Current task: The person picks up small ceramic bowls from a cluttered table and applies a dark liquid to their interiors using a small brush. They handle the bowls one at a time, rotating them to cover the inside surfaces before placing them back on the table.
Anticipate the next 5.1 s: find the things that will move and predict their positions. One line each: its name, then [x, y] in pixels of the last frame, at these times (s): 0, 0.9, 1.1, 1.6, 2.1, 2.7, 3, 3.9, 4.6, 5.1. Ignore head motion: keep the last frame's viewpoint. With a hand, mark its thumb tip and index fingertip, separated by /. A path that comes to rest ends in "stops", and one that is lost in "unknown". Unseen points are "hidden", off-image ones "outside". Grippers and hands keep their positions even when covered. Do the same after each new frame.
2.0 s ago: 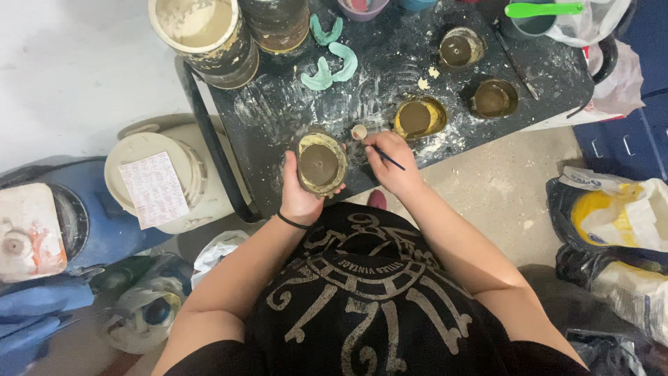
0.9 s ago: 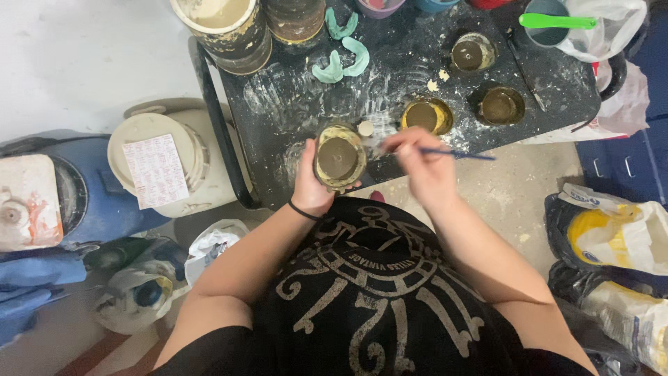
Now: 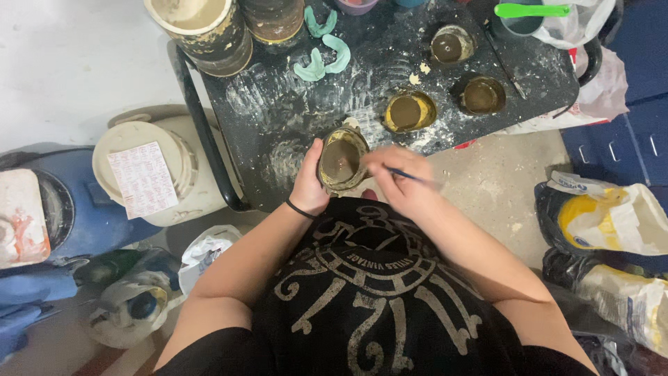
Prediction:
oval brass flask with plaster: [342, 160] [317, 156] [318, 155] [326, 156] [329, 154] [331, 157] [333, 158] [341, 163] [311, 148] [314, 144]
small blue-handled paintbrush: [390, 170] [371, 135] [374, 134] [369, 162] [377, 148] [380, 165] [373, 161] [380, 175] [376, 129] [371, 164]
left hand: [317, 142]/[343, 145] [292, 137]/[320, 140] [292, 139]/[317, 139] [304, 141]/[325, 140] [305, 142]/[328, 139] [307, 143]/[327, 141] [313, 137]/[335, 138] [316, 142]/[338, 146] [306, 163]/[298, 120] [324, 172]/[298, 117]
right hand: [365, 173]/[360, 175] [360, 131]/[356, 127] [362, 130]/[360, 127] [350, 153]/[349, 157] [353, 153]/[347, 163] [356, 164]/[352, 173] [340, 167]/[334, 178] [349, 179]/[349, 192] [363, 128]/[359, 125] [348, 158]/[347, 163]

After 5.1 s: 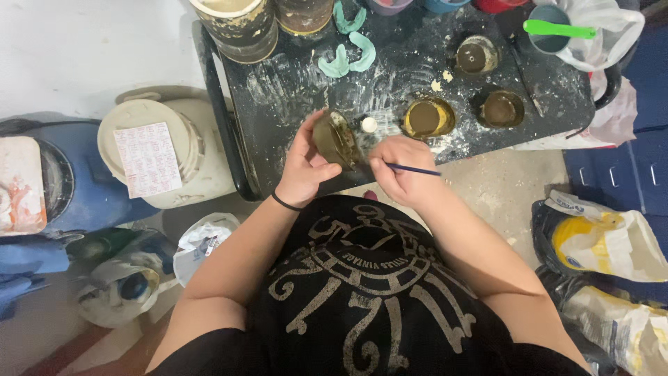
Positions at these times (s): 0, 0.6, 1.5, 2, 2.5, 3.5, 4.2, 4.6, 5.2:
oval brass flask with plaster: [336, 140] [345, 144] [357, 155] [341, 179] [335, 145] [346, 151] [346, 149] stops
small blue-handled paintbrush: [395, 166] [397, 159] [385, 148] [364, 169] [397, 129] [399, 151] [400, 161] [392, 170] [406, 163]
left hand: [343, 170]/[322, 111] [353, 173]/[333, 111] [365, 181]/[342, 122] [320, 167]/[352, 161] [327, 171]/[330, 123] [345, 161]/[343, 129] [349, 167]/[337, 120] [354, 171]/[337, 113] [358, 178]/[335, 110]
right hand: [372, 158]/[370, 162] [369, 153]/[371, 161] [348, 194]/[369, 138] [351, 206]/[348, 176] [384, 127]/[383, 124] [372, 147]/[369, 151] [375, 157]/[374, 164] [374, 161]/[374, 169] [388, 153]/[379, 156]

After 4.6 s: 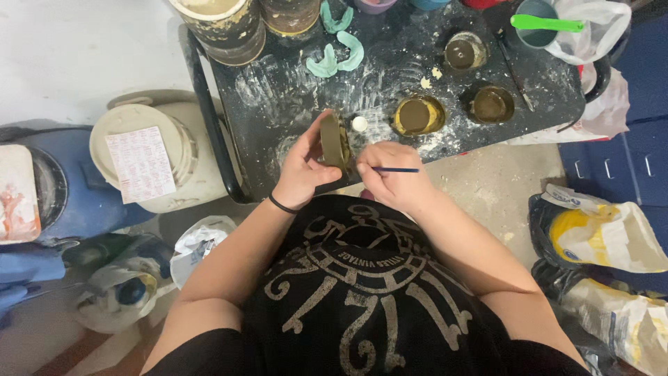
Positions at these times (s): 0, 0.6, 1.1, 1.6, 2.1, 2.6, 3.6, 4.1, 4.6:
small blue-handled paintbrush: [380, 169] [394, 162] [376, 152] [372, 142] [387, 127] [393, 136] [397, 145] [393, 147] [414, 146]
left hand: [344, 172]/[326, 113] [348, 178]/[323, 111] [337, 187]/[325, 112] [312, 139]/[343, 143] [307, 136]/[328, 130] [312, 135]/[330, 133] [335, 143]/[334, 124] [343, 156]/[335, 114] [341, 161]/[330, 106]
right hand: [362, 161]/[363, 168] [376, 152]/[367, 156] [342, 187]/[365, 143] [349, 173]/[351, 136] [375, 123]/[374, 123] [374, 130]/[367, 129] [375, 141]/[372, 147] [369, 143]/[369, 152] [391, 140]/[385, 147]

